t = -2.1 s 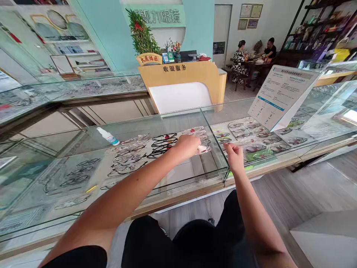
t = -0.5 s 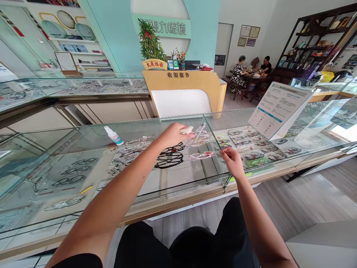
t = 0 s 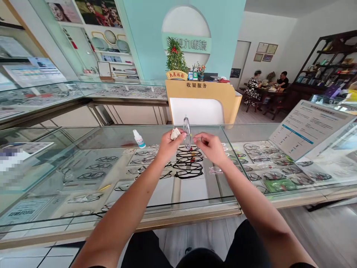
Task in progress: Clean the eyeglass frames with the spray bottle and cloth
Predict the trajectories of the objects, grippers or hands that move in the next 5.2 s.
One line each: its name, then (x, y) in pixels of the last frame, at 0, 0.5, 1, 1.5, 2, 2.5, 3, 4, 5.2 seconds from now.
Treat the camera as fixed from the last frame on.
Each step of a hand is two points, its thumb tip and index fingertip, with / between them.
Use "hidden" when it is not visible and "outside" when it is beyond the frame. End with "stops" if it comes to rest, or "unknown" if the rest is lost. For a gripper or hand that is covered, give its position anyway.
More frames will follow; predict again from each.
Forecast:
clear-framed eyeglasses: (187, 133) (186, 133) (186, 134) (187, 135) (189, 135) (194, 138) (197, 136) (172, 129) (203, 131)
cream cleaning cloth: (175, 134) (178, 138) (177, 137) (178, 137) (180, 138) (185, 142) (183, 140) (164, 132) (184, 142)
left hand: (187, 133)/(184, 135) (191, 138)/(187, 140) (188, 136)/(187, 138) (188, 136)/(186, 137) (189, 137)/(187, 140) (195, 141)/(191, 144) (192, 139)/(191, 141) (173, 126)/(171, 133) (189, 142)/(185, 138)
right hand: (195, 140)/(195, 143) (189, 140)/(192, 146) (190, 140)/(193, 145) (195, 144)/(198, 144) (213, 127)/(217, 124) (195, 138)/(197, 136) (200, 138)/(209, 121) (194, 141)/(205, 140) (198, 138)/(199, 134)

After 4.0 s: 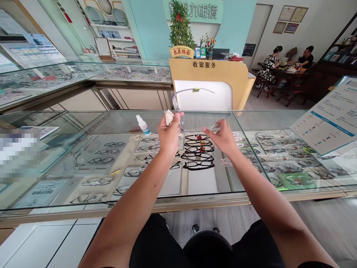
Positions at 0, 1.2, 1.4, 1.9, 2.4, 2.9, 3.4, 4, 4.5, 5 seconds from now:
clear-framed eyeglasses: (180, 113) (218, 116) (217, 117) (217, 117) (216, 117) (216, 118) (214, 118) (215, 118) (214, 116) (208, 117)
cream cleaning cloth: (169, 117) (192, 129) (186, 131) (171, 124) (165, 130) (161, 139) stops
small white spray bottle with blue label: (143, 125) (143, 125) (143, 125) (143, 125) (143, 125) (141, 122) (141, 126) (134, 114) (182, 118) (176, 125)
left hand: (180, 110)/(177, 119) (197, 130)/(193, 125) (190, 125)/(186, 123) (176, 121)/(169, 116) (168, 120)/(167, 123) (146, 118)/(144, 114) (147, 122)/(145, 120) (146, 116)/(144, 107) (181, 111)/(185, 106) (160, 103)/(184, 125)
right hand: (203, 128)/(215, 127) (208, 125)/(210, 120) (208, 125)/(210, 121) (208, 126)/(210, 122) (208, 127)/(210, 122) (208, 126)/(209, 122) (207, 128)/(208, 123) (207, 127)/(208, 123) (207, 124)/(204, 122) (203, 127)/(199, 125)

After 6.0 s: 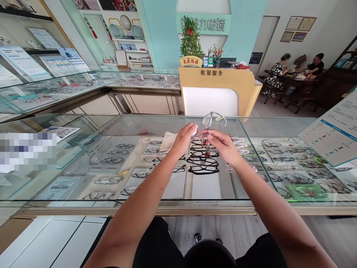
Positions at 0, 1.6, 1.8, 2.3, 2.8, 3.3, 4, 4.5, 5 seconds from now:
clear-framed eyeglasses: (206, 129) (213, 127) (212, 127) (212, 127) (212, 127) (211, 127) (203, 134) (202, 136) (203, 138)
cream cleaning cloth: (169, 141) (169, 141) (169, 141) (169, 141) (170, 142) (180, 128) (193, 127) (196, 126) (203, 126)
small white spray bottle with blue label: (194, 131) hidden (145, 131) stops
right hand: (207, 136)/(199, 134) (213, 131)/(205, 130) (213, 131)/(205, 130) (212, 131)/(205, 131) (212, 131)/(205, 132) (210, 131)/(203, 132) (203, 139)/(197, 140) (202, 140)/(196, 142) (201, 141)/(195, 146)

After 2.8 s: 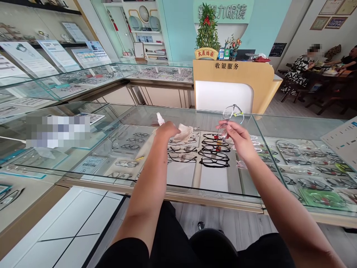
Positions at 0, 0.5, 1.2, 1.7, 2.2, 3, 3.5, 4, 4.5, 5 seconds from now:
clear-framed eyeglasses: (226, 121) (225, 121) (216, 128) (215, 129) (216, 131) (215, 134) (217, 133) stops
cream cleaning cloth: (184, 133) (196, 119) (210, 118) (214, 117) (221, 117) (222, 122) (223, 119) (222, 119) (225, 121) (225, 119)
left hand: (182, 130)/(177, 127) (193, 117)/(191, 115) (205, 114)/(206, 117) (210, 122)/(209, 117) (215, 123)/(215, 121) (213, 119)/(212, 132) (218, 131)/(215, 132) (218, 127)/(216, 131) (213, 124)/(213, 129) (220, 133)/(217, 129)
right hand: (226, 125)/(218, 125) (225, 125)/(216, 126) (216, 132)/(210, 133) (215, 133)/(209, 134) (214, 134)/(207, 138) (214, 137)/(209, 144) (217, 135)/(212, 142) stops

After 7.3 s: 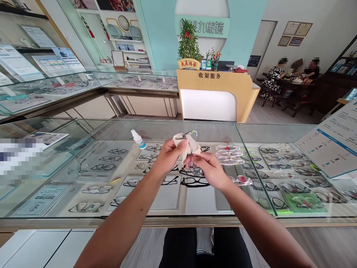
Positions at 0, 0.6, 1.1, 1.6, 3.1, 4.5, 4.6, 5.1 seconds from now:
clear-framed eyeglasses: (191, 154) (196, 153) (195, 154) (200, 151) (203, 141) (203, 143) (209, 140) (235, 99)
cream cleaning cloth: (187, 145) (191, 144) (190, 144) (188, 141) (201, 153) (199, 157) (199, 154) (171, 99)
left hand: (186, 142)/(188, 153) (195, 150)/(193, 149) (195, 148)/(191, 151) (183, 137)/(188, 144) (211, 160)/(205, 158) (201, 149)/(198, 160) (196, 146)/(196, 156) (177, 95)/(183, 92)
right hand: (190, 156)/(186, 169) (193, 154)/(189, 166) (192, 156)/(188, 167) (202, 150)/(196, 160) (205, 144)/(198, 146) (204, 147)/(195, 146) (210, 144)/(200, 142) (240, 96)/(225, 115)

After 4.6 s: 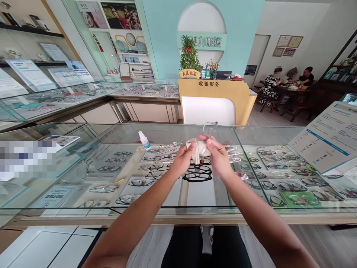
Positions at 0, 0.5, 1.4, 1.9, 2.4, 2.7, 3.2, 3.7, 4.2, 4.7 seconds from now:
clear-framed eyeglasses: (206, 137) (224, 101) (223, 115) (221, 116) (210, 96) (210, 95) (207, 93) (210, 92) stops
cream cleaning cloth: (198, 150) (176, 102) (192, 116) (192, 115) (173, 109) (173, 108) (170, 109) (171, 108) stops
left hand: (195, 142)/(196, 153) (180, 99)/(185, 96) (215, 126)/(206, 94) (214, 121)/(209, 99) (199, 106)/(183, 82) (199, 105)/(182, 82) (199, 104)/(182, 78) (197, 104)/(176, 76) (200, 105)/(180, 77) (198, 103)/(179, 78)
right hand: (207, 140)/(199, 139) (227, 98)/(217, 114) (229, 115)/(227, 130) (227, 113)/(222, 126) (240, 103)/(230, 82) (233, 108)/(229, 82) (221, 108)/(225, 87) (223, 105)/(229, 83) stops

